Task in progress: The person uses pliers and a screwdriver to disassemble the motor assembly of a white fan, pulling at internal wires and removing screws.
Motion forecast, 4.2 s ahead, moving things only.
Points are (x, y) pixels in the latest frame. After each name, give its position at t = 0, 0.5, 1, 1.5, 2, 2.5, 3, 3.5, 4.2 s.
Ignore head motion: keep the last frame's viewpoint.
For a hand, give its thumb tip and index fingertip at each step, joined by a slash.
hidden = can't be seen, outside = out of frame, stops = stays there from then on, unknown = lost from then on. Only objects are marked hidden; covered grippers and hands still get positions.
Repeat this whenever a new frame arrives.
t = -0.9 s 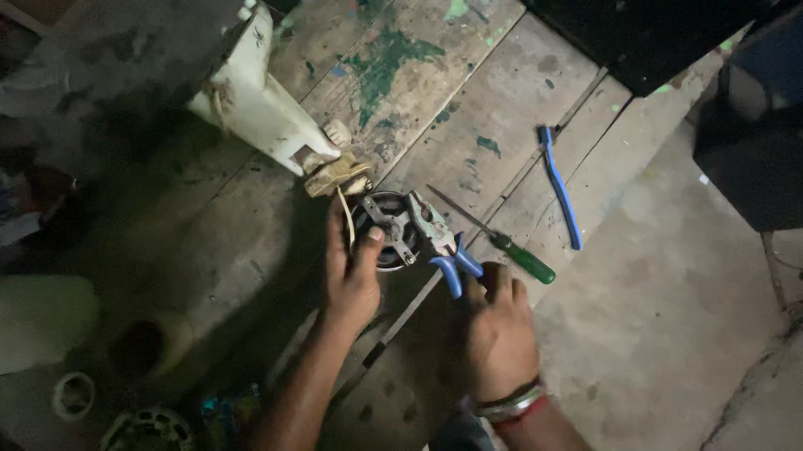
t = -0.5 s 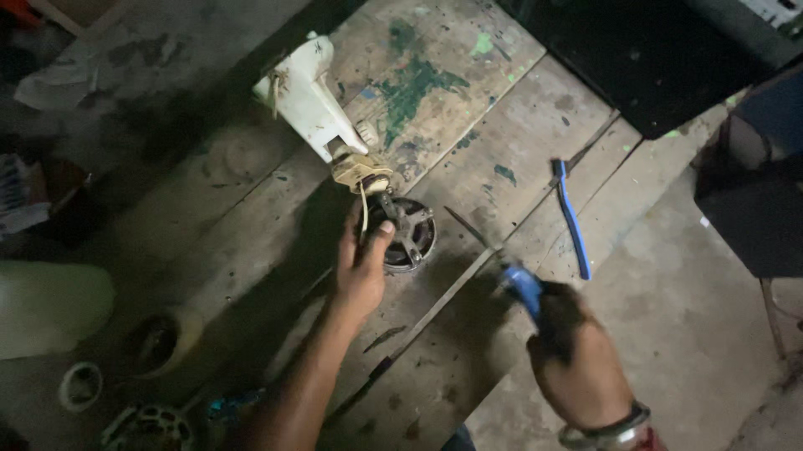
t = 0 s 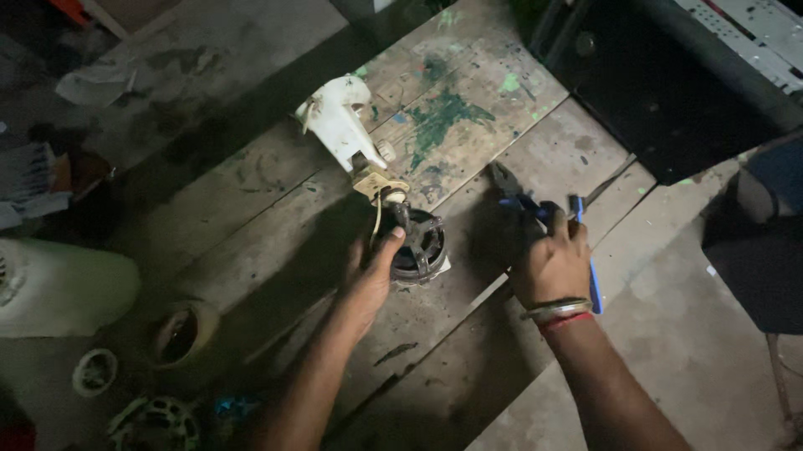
fan motor assembly with white stand: (380, 188) (366, 201) (370, 186) (359, 191) (359, 215) (344, 213) (334, 210) (347, 213) (365, 203)
left hand: (397, 231)/(396, 223) (440, 284)/(345, 226) (328, 236)/(354, 215) (288, 262)/(336, 226) (293, 296)/(339, 255) (304, 283)/(333, 258) (294, 301)/(333, 270) (321, 335)/(274, 263) (395, 306)/(389, 246)
right hand: (527, 253)/(532, 229) (445, 333)/(463, 282) (429, 339)/(461, 285) (428, 339)/(458, 284) (433, 337)/(453, 282) (375, 331)/(403, 280) (322, 319)/(337, 265) (365, 316)/(375, 268) (440, 302)/(451, 258)

